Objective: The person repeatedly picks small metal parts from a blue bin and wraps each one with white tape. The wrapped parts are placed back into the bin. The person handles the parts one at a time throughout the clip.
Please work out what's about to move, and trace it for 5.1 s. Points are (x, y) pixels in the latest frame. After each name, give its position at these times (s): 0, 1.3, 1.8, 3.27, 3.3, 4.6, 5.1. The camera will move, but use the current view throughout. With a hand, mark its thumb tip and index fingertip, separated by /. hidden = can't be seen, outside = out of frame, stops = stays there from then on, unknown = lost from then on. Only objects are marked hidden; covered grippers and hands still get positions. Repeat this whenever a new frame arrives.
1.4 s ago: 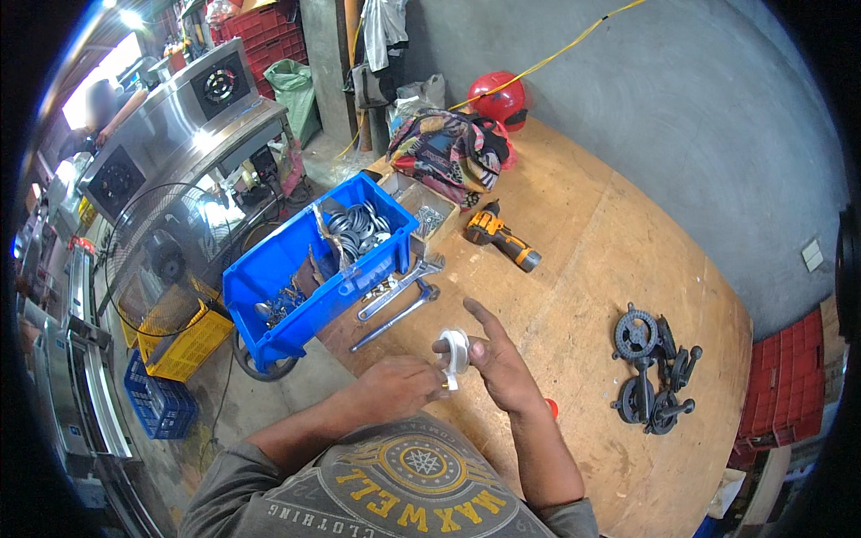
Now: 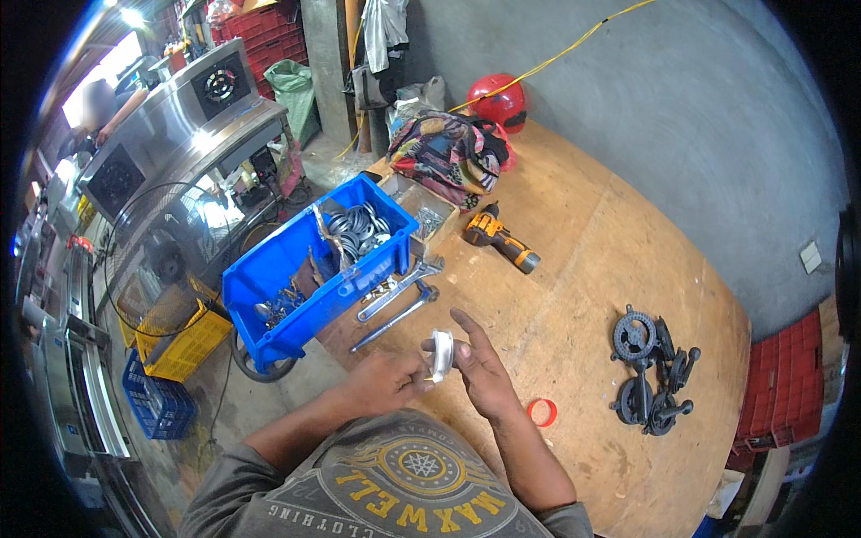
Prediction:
white thread seal tape roll: (441, 354) (441, 359) (434, 370) (445, 368) (443, 362) (379, 311) (357, 289)
left hand: (431, 388)/(416, 376) (421, 375)/(424, 365) (418, 350)/(416, 344) (296, 302)/(300, 291) (296, 306)/(301, 297) (287, 340)/(301, 329) (296, 352)/(306, 335)
right hand: (459, 344)/(454, 312) (428, 375)/(430, 370) (431, 375)/(433, 371) (446, 367)/(446, 369) (442, 361)/(442, 364) (376, 319)/(378, 319) (352, 303)/(353, 303)

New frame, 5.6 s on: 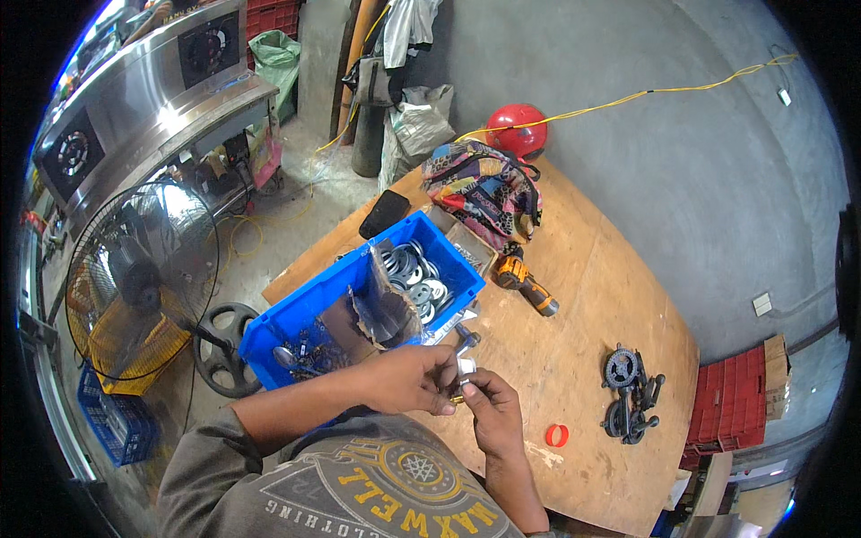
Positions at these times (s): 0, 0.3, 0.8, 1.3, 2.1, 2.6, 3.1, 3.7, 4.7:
white thread seal tape roll: (465, 367) (460, 371) (464, 373) (475, 380) (474, 386) (476, 386) (456, 381) (458, 413) (481, 351)
small brass fitting: (456, 399) (449, 401) (456, 398) (458, 403) (452, 409) (459, 411) (443, 378) (437, 360) (449, 398)
left hand: (452, 411)/(448, 389) (447, 412)/(441, 386) (449, 408)/(452, 384) (456, 408)/(461, 378) (451, 423)/(458, 390) (452, 425)/(464, 407) (446, 390)/(450, 372) (437, 363)/(437, 350) (446, 410)/(449, 395)
right hand: (464, 387)/(458, 383) (455, 398)/(447, 394) (450, 411)/(448, 392) (454, 410)/(454, 387) (455, 419)/(453, 396) (461, 415)/(484, 375) (444, 404)/(457, 362) (449, 434)/(465, 375) (495, 367)/(493, 322)

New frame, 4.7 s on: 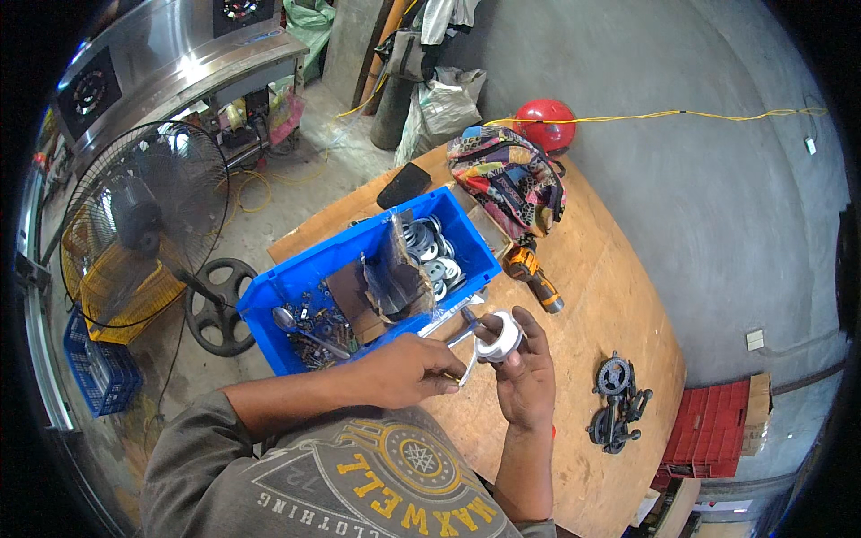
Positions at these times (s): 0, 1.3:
white thread seal tape roll: (498, 336) (438, 374)
small brass fitting: (456, 381) (449, 324)
left hand: (452, 392)/(456, 377) (438, 328)/(444, 313)
right hand: (512, 354)/(512, 308) (430, 403)/(460, 350)

